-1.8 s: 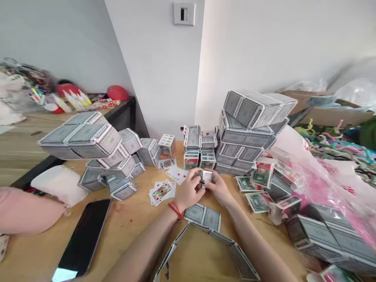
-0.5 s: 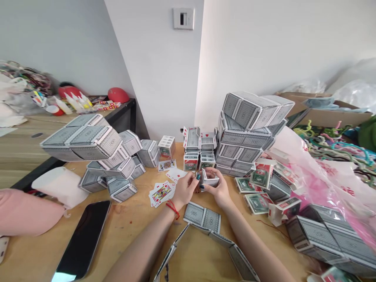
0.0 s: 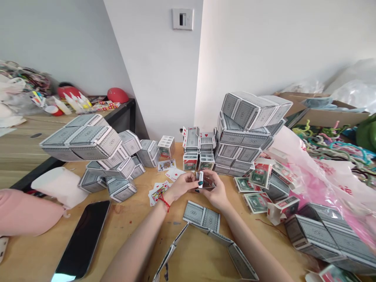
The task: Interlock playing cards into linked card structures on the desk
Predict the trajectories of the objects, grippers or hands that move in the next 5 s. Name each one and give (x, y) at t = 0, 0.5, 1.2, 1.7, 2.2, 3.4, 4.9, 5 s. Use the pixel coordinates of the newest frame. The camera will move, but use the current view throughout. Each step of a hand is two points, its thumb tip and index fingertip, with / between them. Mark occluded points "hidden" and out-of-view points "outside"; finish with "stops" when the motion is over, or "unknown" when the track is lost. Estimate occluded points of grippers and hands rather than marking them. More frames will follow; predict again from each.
left hand: (202, 184)/(194, 184) (199, 186)/(194, 181) (202, 188)/(198, 185) (202, 191)/(201, 188) (199, 187)/(201, 187) (196, 185)/(200, 185) (198, 186)/(205, 174) (198, 186)/(206, 174)
right hand: (200, 190)/(203, 173) (199, 187)/(206, 171) (207, 182)/(208, 169) (206, 187)/(206, 171) (206, 179)/(202, 171) (205, 179)/(202, 184) stops

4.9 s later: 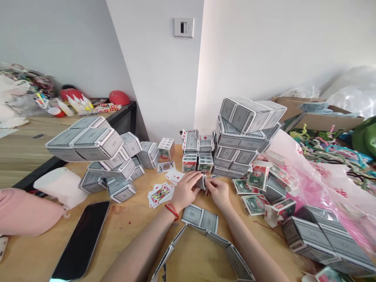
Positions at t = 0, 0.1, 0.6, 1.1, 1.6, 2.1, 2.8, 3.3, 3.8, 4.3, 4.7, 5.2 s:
left hand: (197, 187)/(204, 175) (196, 187)/(204, 175) (195, 186)/(201, 171) (197, 187)/(207, 175) (196, 180)/(196, 175) (199, 183)/(198, 181) (197, 180)/(194, 192) (202, 184)/(196, 193) (198, 179)/(197, 187) (193, 178)/(193, 189) (190, 175)/(192, 187) (188, 183)/(185, 176)
right hand: (206, 180)/(203, 184) (205, 181)/(203, 185) (201, 186)/(199, 176) (201, 185)/(202, 190) (203, 181)/(200, 182) (205, 178)/(201, 185) (204, 178)/(203, 189) (208, 176)/(206, 186) (205, 179)/(203, 185) (200, 181)/(199, 183) (206, 178)/(205, 173) (211, 178)/(208, 177)

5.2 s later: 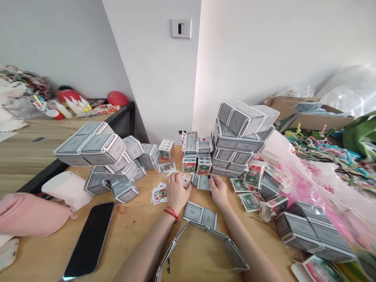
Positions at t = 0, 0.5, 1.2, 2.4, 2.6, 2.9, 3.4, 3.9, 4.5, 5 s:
folded gray card square: (204, 183) (204, 184) (205, 182) (205, 185) (205, 185) (205, 185) (206, 189) (207, 191) stops
gray-backed playing card: (185, 180) (185, 180) (188, 179) (188, 179) (188, 179) (191, 181) (193, 185) stops
left hand: (188, 182)/(185, 176) (187, 182)/(184, 179) (184, 178)/(185, 178) (185, 179)/(183, 177) (185, 180)/(183, 178) (188, 182)/(187, 183) (190, 185)/(188, 188) stops
right hand: (210, 178)/(207, 177) (210, 179)/(206, 178) (210, 186)/(210, 174) (209, 187)/(208, 179) (208, 188)/(208, 179) (209, 187)/(209, 178) (200, 200)/(201, 181) (202, 199)/(202, 183) (203, 201)/(202, 184) (203, 202)/(202, 184)

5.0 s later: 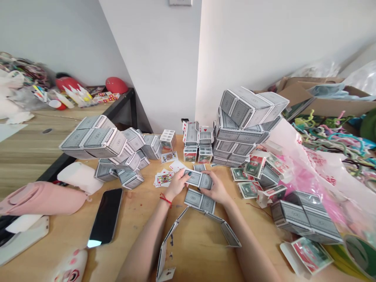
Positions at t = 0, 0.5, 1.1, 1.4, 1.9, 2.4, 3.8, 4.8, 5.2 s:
folded gray card square: (206, 182) (204, 182) (204, 182) (204, 181) (213, 177) (214, 175) (209, 176) stops
gray-backed playing card: (193, 178) (195, 180) (195, 180) (196, 179) (203, 172) (204, 168) (200, 172) (201, 176) hidden
folded gray card square: (193, 198) (193, 198) (193, 198) (193, 198) (194, 197) (188, 175) (187, 169) (191, 174) (196, 175)
left hand: (191, 175)/(187, 179) (194, 176)/(192, 181) (194, 176)/(193, 181) (195, 178)/(193, 182) (195, 204)/(198, 189) (188, 176)/(189, 173) (186, 173)/(184, 161) (192, 177)/(188, 163) (197, 182)/(192, 165)
right hand: (203, 190)/(202, 174) (201, 190)/(200, 174) (201, 190)/(200, 174) (200, 189)/(200, 174) (212, 175)/(212, 170) (215, 177)/(217, 169) (208, 179)/(209, 170) (208, 179)/(206, 172) (207, 178)/(205, 171)

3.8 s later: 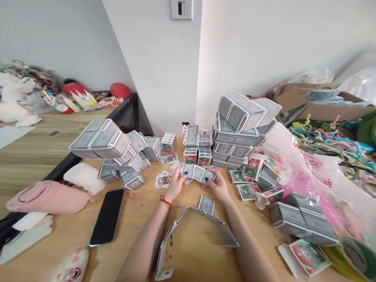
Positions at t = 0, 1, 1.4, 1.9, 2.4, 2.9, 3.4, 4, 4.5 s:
folded gray card square: (209, 178) (208, 180) (208, 180) (209, 180) (214, 177) (215, 174) (213, 171) (209, 173) (210, 173)
folded gray card square: (187, 171) (191, 175) (195, 177) (197, 179) (203, 171) (202, 174) (208, 185) (209, 187) (211, 188)
gray-backed playing card: (180, 168) (180, 168) (180, 168) (180, 168) (180, 168) (185, 171) (183, 172) (192, 170) (192, 169)
left hand: (186, 174)/(184, 163) (192, 178)/(188, 165) (196, 183)/(192, 167) (200, 187)/(195, 168) (195, 184)/(189, 165) (192, 179)/(184, 165) (186, 175)/(184, 170) (185, 177)/(187, 178) (188, 176)/(185, 165)
right hand: (207, 180)/(208, 171) (207, 180)/(206, 173) (207, 179)/(205, 173) (205, 181)/(204, 173) (214, 175)/(216, 167) (210, 179)/(212, 173) (215, 174)/(213, 174) (212, 174)/(211, 173) (212, 174)/(210, 171)

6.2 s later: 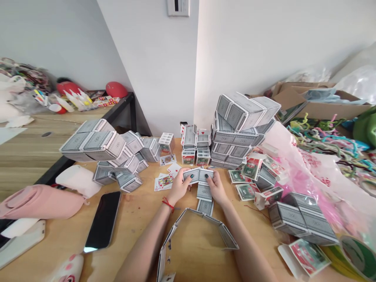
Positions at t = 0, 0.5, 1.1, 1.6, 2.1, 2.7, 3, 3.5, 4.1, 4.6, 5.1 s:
folded gray card square: (206, 176) (204, 179) (204, 182) (200, 181) (202, 180) (217, 175) (216, 177) (216, 176) (214, 179) stops
folded gray card square: (204, 192) (205, 195) (207, 198) (203, 198) (204, 197) (213, 189) (214, 192) (214, 192) (215, 196) stops
gray-backed playing card: (192, 175) (190, 178) (192, 181) (191, 181) (192, 180) (208, 169) (205, 173) (205, 172) (203, 178) stops
folded gray card square: (198, 169) (198, 169) (198, 169) (198, 169) (198, 169) (198, 169) (198, 173) (193, 168) (195, 170) (193, 175) (193, 176)
left hand: (191, 177)/(191, 172) (189, 176)/(190, 174) (190, 176)/(192, 175) (191, 177)/(193, 176) (189, 175)/(190, 171) (198, 182)/(196, 168) (197, 181)/(197, 170) (191, 177)/(186, 168) stops
right hand: (207, 176)/(208, 170) (206, 179)/(202, 172) (205, 180)/(200, 173) (201, 179)/(196, 172) (201, 179)/(199, 173) (220, 173)/(218, 168) (223, 174)/(215, 170) (219, 175)/(216, 170) (215, 176)/(211, 172) stops

